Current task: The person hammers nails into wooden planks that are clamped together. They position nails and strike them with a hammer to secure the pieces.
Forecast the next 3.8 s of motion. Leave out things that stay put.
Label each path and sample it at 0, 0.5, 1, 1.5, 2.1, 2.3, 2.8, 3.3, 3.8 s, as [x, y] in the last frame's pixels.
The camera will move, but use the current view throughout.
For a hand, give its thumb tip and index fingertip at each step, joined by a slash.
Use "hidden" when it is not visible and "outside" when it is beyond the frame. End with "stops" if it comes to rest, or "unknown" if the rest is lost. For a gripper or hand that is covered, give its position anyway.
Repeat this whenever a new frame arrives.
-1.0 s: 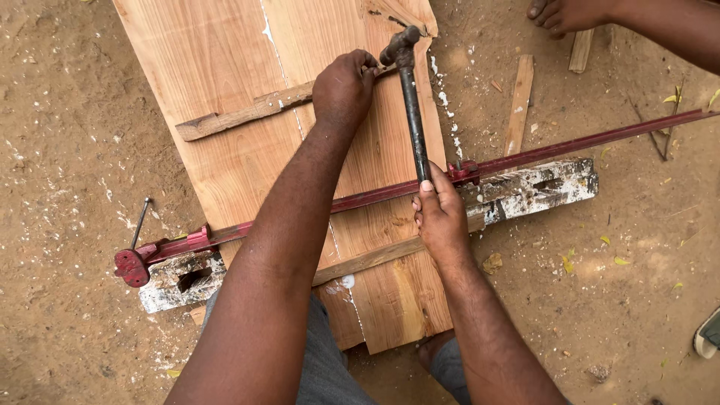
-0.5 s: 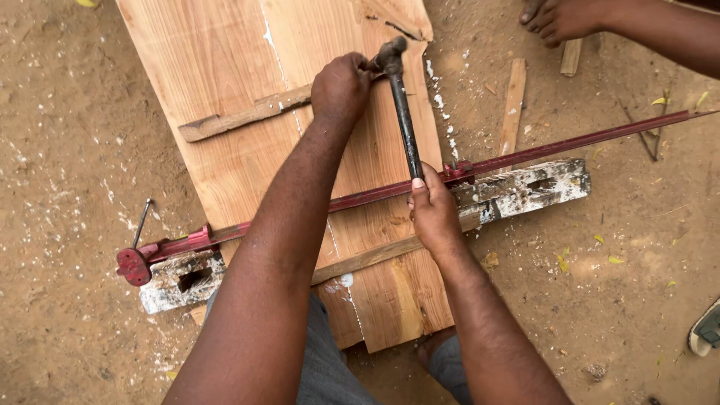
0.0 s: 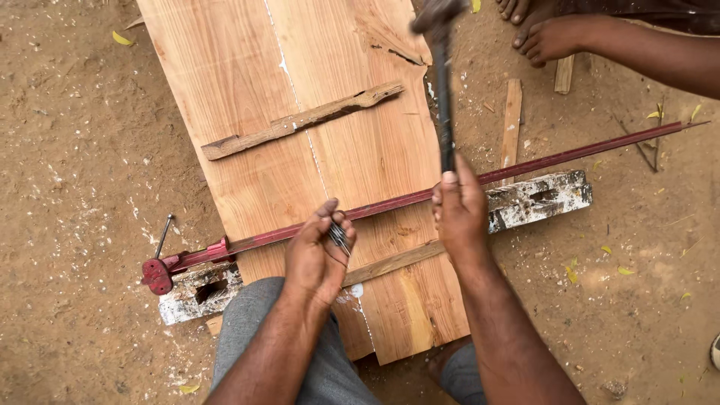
ball-peen hammer with black handle: [444, 99] [421, 90] [426, 168] [398, 208] [304, 174] [280, 160] [247, 147] [210, 118] [197, 144]
bunch of metal nails: [339, 236] [360, 220] [358, 208] hidden hidden hidden hidden hidden hidden
left hand: [328, 203]/[341, 189] [367, 204]/[379, 199] [367, 194]/[373, 181] [226, 145]/[229, 142] [216, 127]/[209, 126] [222, 130]/[209, 127] [226, 134]/[215, 131] [198, 152]/[199, 146] [335, 241]/[351, 235]
right hand: [445, 176]/[450, 151] [434, 187]/[438, 155] [451, 226]/[451, 204] [423, 266]/[423, 243] [337, 230]/[340, 206] [316, 215]/[320, 192] [299, 198]/[304, 171] [288, 197]/[284, 164] [299, 205]/[289, 175]

